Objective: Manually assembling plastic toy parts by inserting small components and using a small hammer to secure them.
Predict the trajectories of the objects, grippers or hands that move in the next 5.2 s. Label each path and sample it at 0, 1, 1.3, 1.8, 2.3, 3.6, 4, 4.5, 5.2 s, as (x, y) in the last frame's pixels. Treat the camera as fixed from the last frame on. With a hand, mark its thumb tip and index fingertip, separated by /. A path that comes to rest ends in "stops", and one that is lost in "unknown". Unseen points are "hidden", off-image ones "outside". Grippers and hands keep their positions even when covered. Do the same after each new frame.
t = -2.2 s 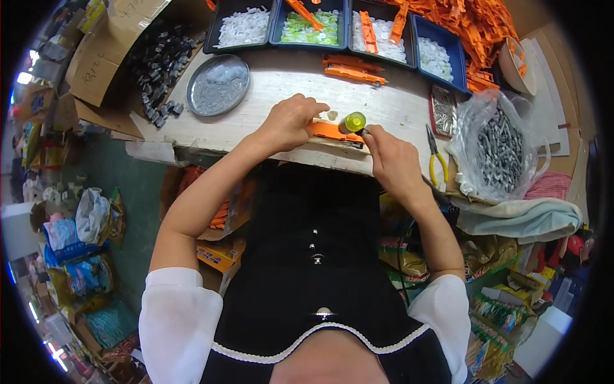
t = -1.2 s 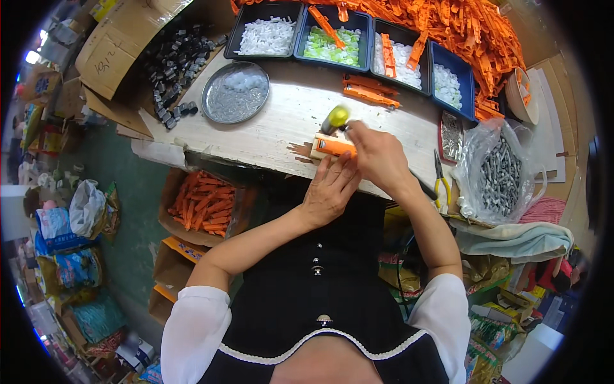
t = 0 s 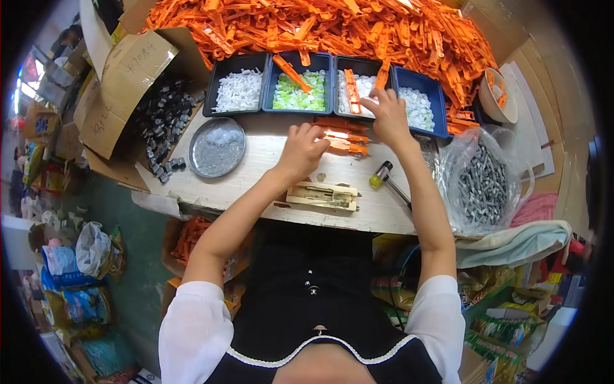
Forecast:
orange plastic base shell: (352, 91) (317, 192) (329, 195) (309, 197) (314, 197) (325, 198) (318, 199) stops
small grey and black block: hidden hidden (182, 170) (294, 180) (292, 176) (301, 187) (298, 189) (298, 189) hidden
left hand: (319, 149)/(322, 147) (194, 163)/(187, 165) (190, 174)/(187, 169) (286, 178)/(287, 172) (297, 182)/(295, 173) (302, 183)/(300, 178) (308, 97)/(300, 90) (304, 85)/(296, 82) (327, 189)/(331, 183)
right hand: (379, 115)/(365, 104) (325, 193)/(320, 178) (302, 205)/(301, 176) (328, 191)/(327, 184) (330, 196)/(331, 191) (350, 180)/(351, 175) (424, 158)/(429, 155) (432, 159)/(432, 158) (377, 176)/(376, 175)

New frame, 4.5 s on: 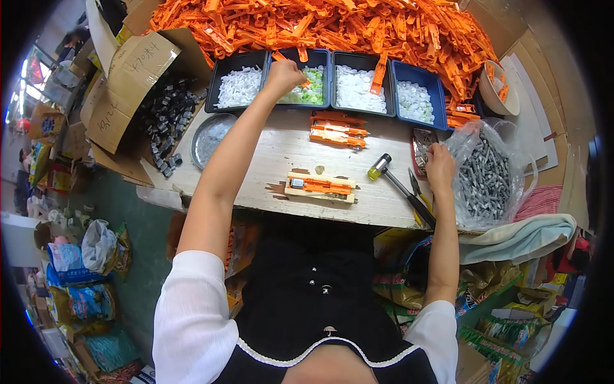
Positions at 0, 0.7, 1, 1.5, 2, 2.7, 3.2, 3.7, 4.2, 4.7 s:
small green plastic gear: hidden (326, 181) (322, 189) (322, 189) (313, 183) (317, 184) hidden hidden hidden hidden
left hand: (303, 81)/(296, 79) (323, 180)/(327, 175) (321, 193)/(324, 182) (322, 194)/(323, 179) (311, 188)/(316, 176) (304, 175)/(306, 168) (306, 180)/(310, 171) (306, 181)/(309, 173) (309, 180)/(305, 174) (354, 124)/(349, 118)
right hand: (432, 153)/(433, 151) (374, 167)/(373, 167) (331, 182)/(332, 181) (329, 181)/(331, 181) (323, 183)/(323, 182) (324, 182)/(325, 179) (317, 180)/(317, 178) (321, 183)/(320, 182) (317, 179)/(316, 177) (374, 185)/(378, 183)

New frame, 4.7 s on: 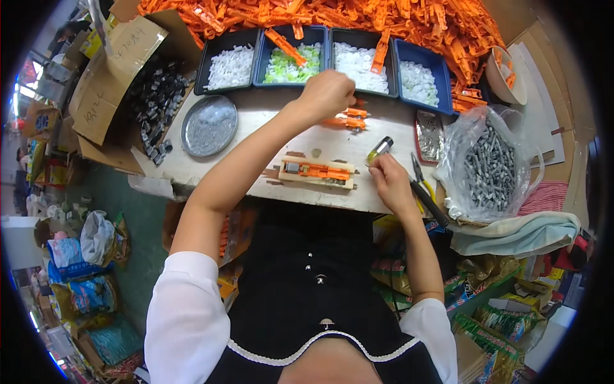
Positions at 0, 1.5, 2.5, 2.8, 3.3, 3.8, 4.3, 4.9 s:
small white plastic gear: hidden (325, 165) (313, 180) (314, 172) hidden hidden hidden hidden
left hand: (351, 104)/(346, 98) (322, 165)/(331, 158) (308, 179)/(311, 174) (309, 173)/(311, 169) (306, 165)/(307, 155) (310, 177)/(312, 165) (350, 145)/(349, 132) (406, 91)/(406, 92)
right hand: (373, 169)/(377, 167) (342, 170)/(341, 166) (329, 177)/(318, 172) (323, 172)/(320, 166) (328, 170)/(328, 167) (319, 173)/(320, 168) (377, 171)/(380, 169) (378, 173)/(381, 169)

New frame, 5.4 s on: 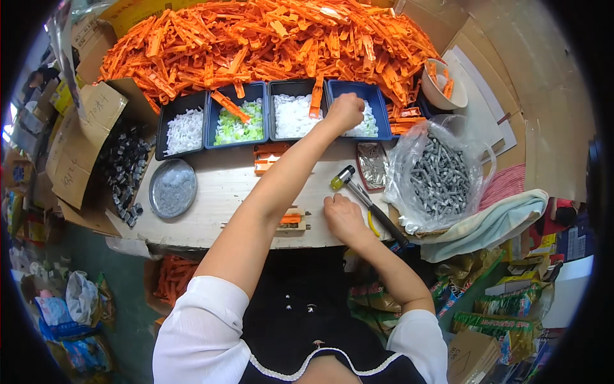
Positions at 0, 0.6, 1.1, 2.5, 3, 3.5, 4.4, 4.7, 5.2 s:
small metal axle pins: hidden (286, 213) (272, 225) hidden hidden hidden hidden hidden hidden
left hand: (358, 116)/(359, 113) (266, 224)/(264, 218) (263, 233)/(264, 226) (271, 230)/(273, 218) (269, 220)/(268, 216) (269, 219)/(269, 217) (276, 215)/(271, 215) (250, 180)/(245, 176) (202, 119)/(202, 117)
right hand: (334, 213)/(333, 208) (293, 212)/(288, 212) (277, 220)/(273, 221) (285, 227)/(284, 224) (285, 215)/(287, 213) (280, 216)/(280, 214) (448, 183)/(456, 175) (439, 182)/(447, 172) (443, 183)/(448, 174)

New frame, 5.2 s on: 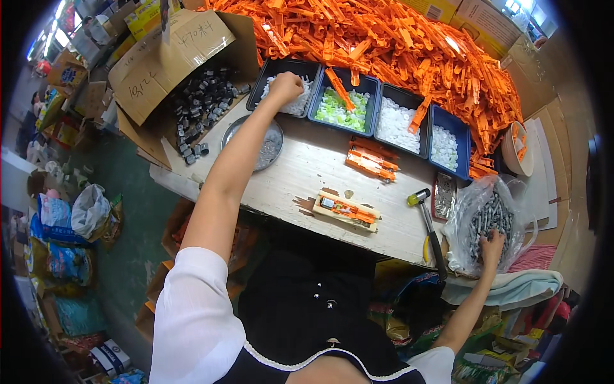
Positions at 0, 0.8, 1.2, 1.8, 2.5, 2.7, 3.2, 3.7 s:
grey plastic plunger piece: hidden hidden (493, 240) (459, 231) (360, 205) (360, 207) (357, 207) (356, 215)
small white plastic rod: hidden (247, 134) hidden hidden (334, 191) (339, 196) (342, 200) hidden
left hand: (298, 92)/(298, 89) (244, 135)/(242, 130) (247, 135)/(244, 132) (240, 140)/(241, 139) (324, 191)/(328, 183) (329, 197)/(334, 190) (333, 201)/(339, 198) (338, 213)/(344, 207)
right hand: (485, 237)/(492, 231) (497, 226)/(496, 228) (504, 231)/(502, 232) (446, 212)/(444, 206) (366, 212)/(372, 206) (363, 214)/(368, 209) (362, 213)/(368, 208) (360, 220)/(361, 208)

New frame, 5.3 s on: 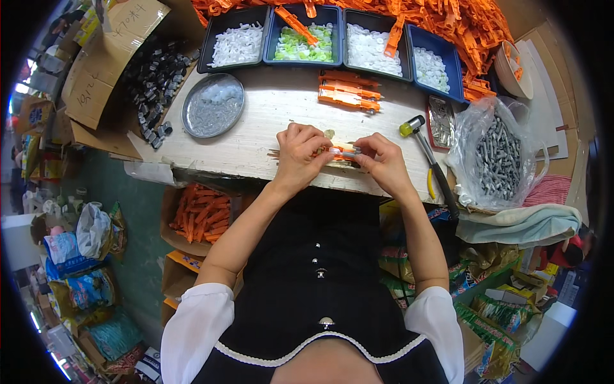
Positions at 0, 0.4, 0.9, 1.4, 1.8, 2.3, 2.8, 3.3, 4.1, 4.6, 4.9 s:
small hammer with yellow tip: (431, 159) (431, 159) (431, 159) (431, 159) (431, 159) (431, 159) (431, 159) (426, 156) (375, 177) (383, 166) (387, 166)
orange plastic cover shell: (394, 36) (394, 36) (394, 36) (389, 34) (359, 135) (319, 149) (319, 150) (335, 153) stops
left hand: (332, 157)/(329, 148) (330, 156)/(328, 154) (328, 160)/(328, 158) (330, 161)/(331, 157) (321, 159)/(318, 133) (305, 157)/(302, 128) (304, 154)/(310, 131) (295, 155)/(327, 152) (297, 153)/(330, 151) (305, 154)/(330, 150) (312, 156)/(328, 149)
right hand: (358, 159)/(357, 147) (366, 162)/(357, 152) (384, 107)/(378, 99) (394, 40)/(394, 36) (360, 140)/(361, 127) (321, 156)/(318, 141) (320, 156)/(318, 141) (420, 150)/(427, 139) (379, 170)/(379, 161) (375, 165)/(380, 158) (381, 161)/(383, 151)

